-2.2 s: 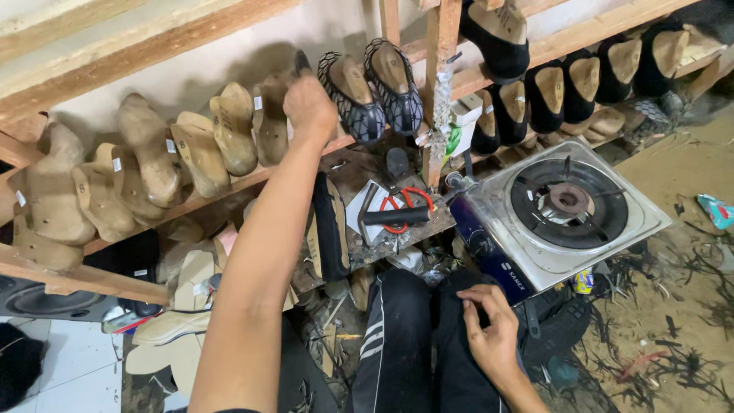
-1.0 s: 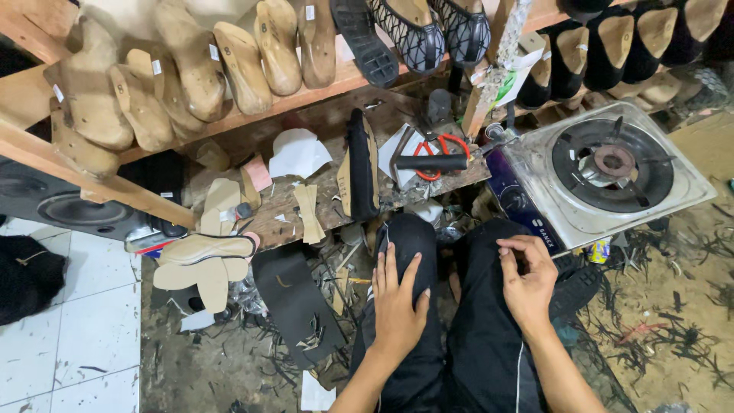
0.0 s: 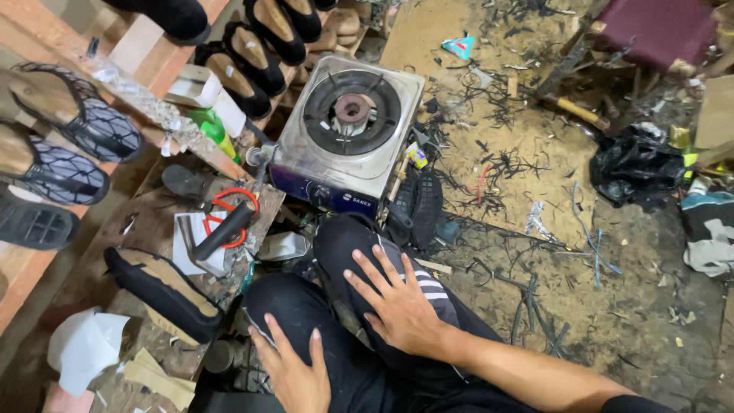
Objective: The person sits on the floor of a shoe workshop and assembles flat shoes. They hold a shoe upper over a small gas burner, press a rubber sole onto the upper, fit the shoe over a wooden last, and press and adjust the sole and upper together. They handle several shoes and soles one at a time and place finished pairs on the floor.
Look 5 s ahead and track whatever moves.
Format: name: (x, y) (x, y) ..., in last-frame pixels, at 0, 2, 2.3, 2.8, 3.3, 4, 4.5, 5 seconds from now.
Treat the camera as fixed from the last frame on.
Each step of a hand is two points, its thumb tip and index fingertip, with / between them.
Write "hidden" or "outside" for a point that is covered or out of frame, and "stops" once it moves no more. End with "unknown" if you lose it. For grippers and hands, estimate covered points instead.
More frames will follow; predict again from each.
black soled flat shoe with bow on wooden last: (166, 11) (166, 11) outside outside (269, 43) (260, 270) (267, 307) (283, 297)
left hand: (317, 331)/(265, 315) (298, 318)/(257, 303) (299, 311)/(258, 295) (299, 307)/(257, 293) (292, 307)/(241, 295) (158, 243)/(184, 187) (139, 289)/(187, 232) (145, 278)/(178, 238)
right hand: (367, 319)/(345, 272) (276, 111)/(271, 101) outside (317, 57)/(280, 48) (349, 113)/(317, 100) (360, 318)/(355, 283) (359, 300)/(358, 300) (380, 303)/(371, 284)

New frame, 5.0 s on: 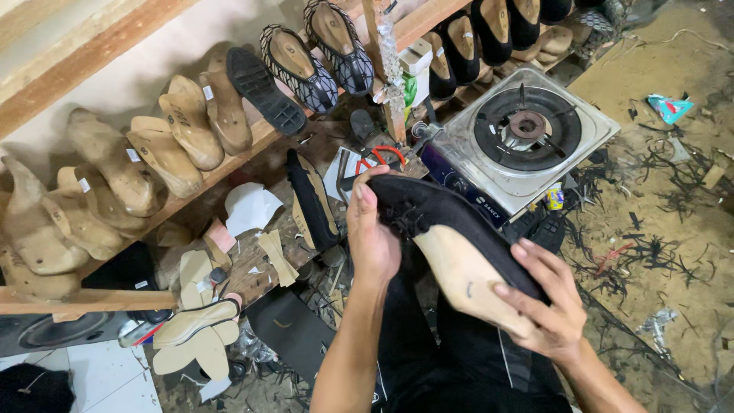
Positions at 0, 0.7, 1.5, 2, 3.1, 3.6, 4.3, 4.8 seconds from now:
black soled flat shoe with bow on wooden last: (459, 250) (480, 232) outside outside stops
black soleless shoe upper on wooden last: (311, 201) (311, 201) (311, 201) (311, 201) (304, 204) (371, 267) (334, 271) (398, 278)
left hand: (358, 189)/(385, 173) (370, 197)/(374, 176) (396, 281)/(384, 256) (372, 271)/(354, 252) (307, 191)/(289, 182) (366, 260)/(347, 238) (347, 237)/(334, 220) (276, 99)/(243, 86)
right hand: (493, 301)/(500, 281) (568, 240)/(523, 226) (500, 34)/(512, 6) (472, 45)/(498, 6) (444, 275)/(454, 234) (417, 331)/(420, 279) (402, 335)/(404, 271) (432, 322)/(436, 288)

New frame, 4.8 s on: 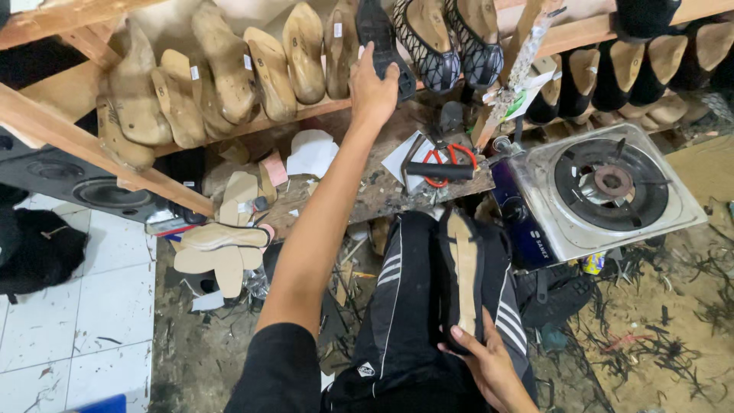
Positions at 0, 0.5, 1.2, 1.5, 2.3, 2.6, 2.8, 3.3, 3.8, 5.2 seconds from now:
black rubber sole: (381, 41) (400, 132) (462, 198) (480, 198) (475, 212) (476, 212) (476, 213) (478, 215) (482, 265) (543, 237)
black soleless shoe upper on wooden last: (462, 279) (495, 287) (495, 287) (495, 287) (495, 287) (495, 287) (495, 287) (495, 287) (495, 287) (386, 270)
left hand: (393, 64)/(368, 39) (407, 160)/(400, 121) (433, 170)/(435, 150) (418, 163)/(448, 142) (427, 152)/(488, 141) (428, 154)/(492, 143) (429, 154)/(492, 144) (434, 156)/(491, 145) (476, 212)/(477, 190) (385, 228)/(367, 208)
right hand: (454, 330)/(465, 301) (489, 299)/(501, 265) (537, 265)/(490, 244) (512, 292)/(508, 260) (473, 306)/(524, 274) (472, 308)/(523, 280) (472, 308)/(522, 281) (472, 312)/(525, 283) (491, 317)/(500, 265) (538, 273)/(545, 223)

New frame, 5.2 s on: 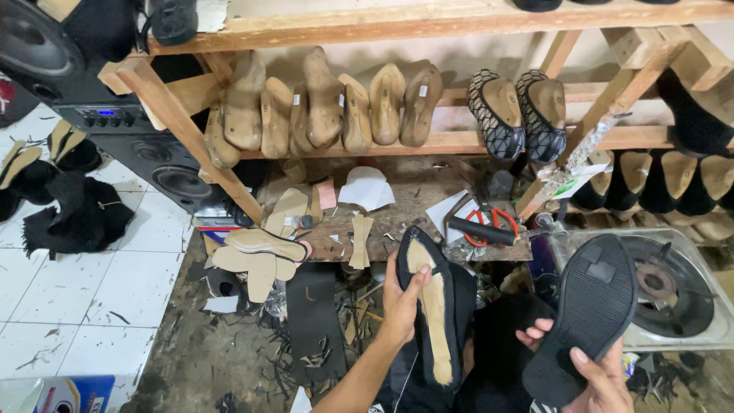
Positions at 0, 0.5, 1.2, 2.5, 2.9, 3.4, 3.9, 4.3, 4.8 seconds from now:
black rubber sole: (583, 319) (545, 303) (567, 330) (549, 363) stops
black soleless shoe upper on wooden last: (431, 307) (405, 279) (416, 280) (679, 260) (662, 109) (644, 119) stops
left hand: (426, 271)/(411, 250) (405, 261)/(386, 238) (413, 271)/(391, 241) (451, 296)/(446, 266) (436, 296)/(433, 271) (433, 300)/(429, 275) (428, 300)/(426, 276) (448, 294)/(442, 263) (477, 306)/(480, 287)
right hand: (574, 352)/(586, 305) (533, 337)/(534, 301) (549, 357)/(566, 326) (675, 319)/(670, 282) (648, 137)/(694, 113) (705, 132)/outside (688, 133)/(725, 120) (651, 238)/(680, 223) outside

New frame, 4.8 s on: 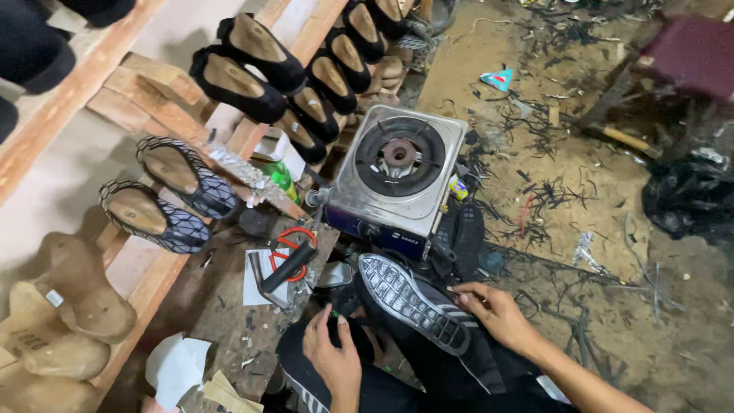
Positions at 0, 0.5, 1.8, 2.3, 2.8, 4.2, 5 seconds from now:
black rubber sole: (414, 303) (413, 303) (431, 287) (426, 287) (415, 319) (435, 279) (362, 201)
left hand: (342, 318)/(327, 304) (383, 305)/(372, 286) (376, 291)/(379, 270) (372, 288)/(382, 276) (351, 297)/(355, 276) (366, 329)/(355, 308) (318, 379)/(291, 371)
right hand: (466, 297)/(458, 290) (475, 333)/(475, 323) (511, 317)/(496, 285) (505, 313)/(489, 291) (466, 356)/(456, 334) (441, 291)/(433, 268) (370, 204)/(367, 183)

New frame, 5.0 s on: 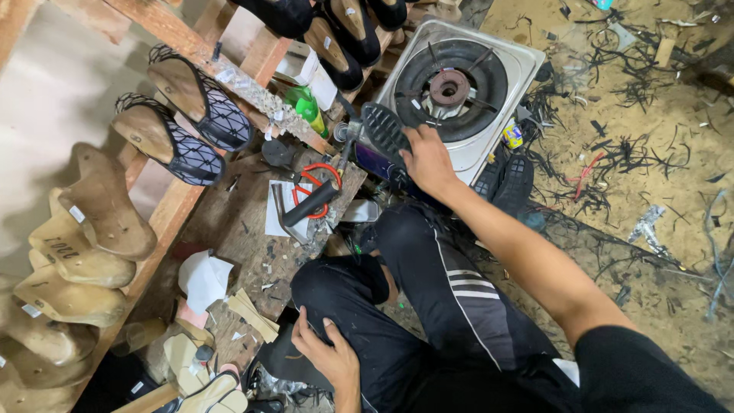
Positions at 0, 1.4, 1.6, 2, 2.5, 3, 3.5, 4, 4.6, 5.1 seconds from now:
right hand: (403, 151)/(403, 125) (508, 230)/(526, 221) (488, 277)/(489, 272) (442, 288)/(468, 247) (431, 331)/(414, 323) (437, 352)/(424, 379) (410, 366)/(411, 387) (426, 361)/(417, 329) (417, 315)/(408, 268) (399, 266)/(390, 211)

